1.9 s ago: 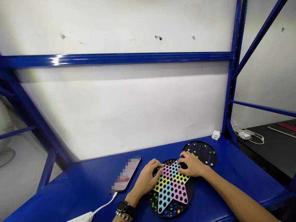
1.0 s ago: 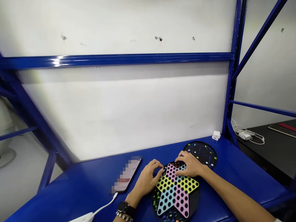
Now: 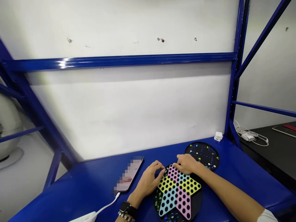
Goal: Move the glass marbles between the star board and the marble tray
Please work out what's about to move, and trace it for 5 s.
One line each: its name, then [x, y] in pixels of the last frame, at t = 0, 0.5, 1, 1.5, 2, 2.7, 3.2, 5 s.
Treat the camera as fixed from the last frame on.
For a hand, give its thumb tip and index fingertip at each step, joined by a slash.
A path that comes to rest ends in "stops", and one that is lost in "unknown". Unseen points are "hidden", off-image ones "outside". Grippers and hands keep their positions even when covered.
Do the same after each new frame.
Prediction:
left hand: [165, 168]/[166, 172] [165, 168]/[165, 172] [165, 168]/[165, 172] [165, 168]/[165, 171] [165, 168]/[165, 171] [166, 174]/[167, 170] [167, 174]/[167, 169] unknown
right hand: [172, 164]/[181, 170] [183, 147]/[186, 157] [184, 151]/[185, 154] [178, 163]/[184, 168] [179, 156]/[186, 163] [179, 165]/[181, 163] [181, 161]/[183, 163] [181, 161]/[184, 164]

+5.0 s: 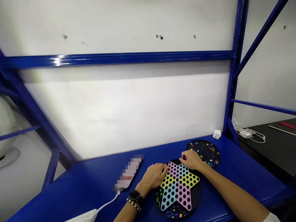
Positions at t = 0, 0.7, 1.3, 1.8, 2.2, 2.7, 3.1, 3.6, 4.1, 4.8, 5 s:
right hand: [181, 159]/[184, 162] [181, 158]/[184, 161] [169, 155]/[166, 174] [178, 149]/[179, 161] [180, 144]/[182, 153] [185, 139]/[187, 148] [183, 141]/[185, 149] [180, 147]/[181, 154] [182, 144]/[187, 150] [180, 152]/[181, 153] [175, 161]/[177, 161]

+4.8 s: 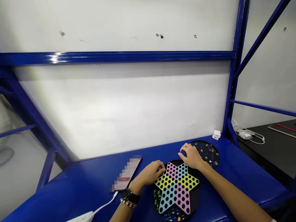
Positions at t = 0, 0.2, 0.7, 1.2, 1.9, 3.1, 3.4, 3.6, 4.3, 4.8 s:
star-shaped Chinese checkers board with round black base: [176, 183] [176, 183] [176, 183] [176, 183] [176, 183] [178, 181] [178, 180] [177, 180] [183, 177] [180, 171]
left hand: [166, 170]/[165, 173] [164, 172]/[165, 173] [161, 172]/[162, 174] [158, 177]/[162, 178] [171, 161]/[171, 161] [173, 175]/[172, 167] [168, 163]/[169, 163] [166, 162]/[165, 166] [165, 163]/[162, 170] [162, 161]/[165, 162]
right hand: [179, 153]/[181, 154] [174, 162]/[176, 162] [175, 162]/[177, 163] [174, 162]/[176, 162] [171, 162]/[175, 167] [188, 151]/[191, 152] [175, 169]/[176, 163] [175, 167]/[181, 163] [185, 156]/[190, 157] [189, 154]/[190, 157]

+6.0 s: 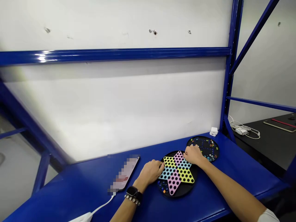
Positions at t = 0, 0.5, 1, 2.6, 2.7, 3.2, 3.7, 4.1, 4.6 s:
left hand: [164, 162]/[161, 172] [160, 155]/[158, 167] [177, 159]/[178, 161] [175, 161]/[174, 162] [174, 161]/[174, 161] [171, 167]/[168, 164] [167, 164]/[167, 158] [156, 159]/[157, 162] [161, 163]/[161, 164]
right hand: [186, 152]/[189, 158] [181, 150]/[185, 154] [172, 149]/[174, 162] [170, 153]/[174, 165] [170, 153]/[174, 165] [193, 141]/[194, 145] [174, 163]/[175, 155] [174, 160]/[182, 156] [176, 161]/[185, 157]

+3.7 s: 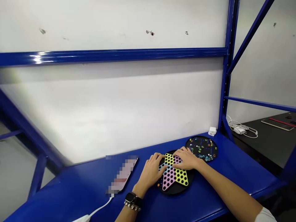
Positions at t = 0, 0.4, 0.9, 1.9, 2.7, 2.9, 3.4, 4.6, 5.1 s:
left hand: [165, 165]/[166, 159] [155, 160]/[156, 163] [159, 163]/[159, 165] [161, 164]/[159, 172] [162, 162]/[157, 173] [162, 162]/[157, 174] [159, 158]/[156, 172] [171, 152]/[171, 163] [166, 156]/[167, 159]
right hand: [173, 164]/[174, 156] [172, 161]/[181, 157] [174, 162]/[184, 157] [175, 163]/[184, 159] [174, 162]/[185, 160] [175, 163]/[185, 160] [174, 159]/[184, 158] [169, 150]/[166, 166] [182, 140]/[186, 148]

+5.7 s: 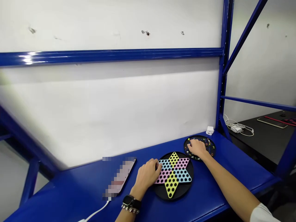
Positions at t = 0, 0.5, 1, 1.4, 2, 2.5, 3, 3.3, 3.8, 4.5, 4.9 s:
star-shaped Chinese checkers board with round black base: [173, 171] [173, 171] [173, 171] [173, 171] [173, 172] [169, 166] stops
left hand: [161, 163]/[158, 170] [161, 165]/[157, 175] [156, 158]/[152, 173] [163, 158]/[164, 166] [173, 171]/[172, 158] [169, 168]/[165, 156] stops
right hand: [189, 145]/[192, 146] [187, 141]/[190, 146] [175, 147]/[179, 154] [162, 155]/[163, 170] [194, 140]/[195, 143] [170, 164]/[170, 156] [165, 177]/[164, 165] [189, 147]/[189, 143] [195, 146]/[195, 146] [192, 143]/[191, 142] [196, 130]/[197, 133]

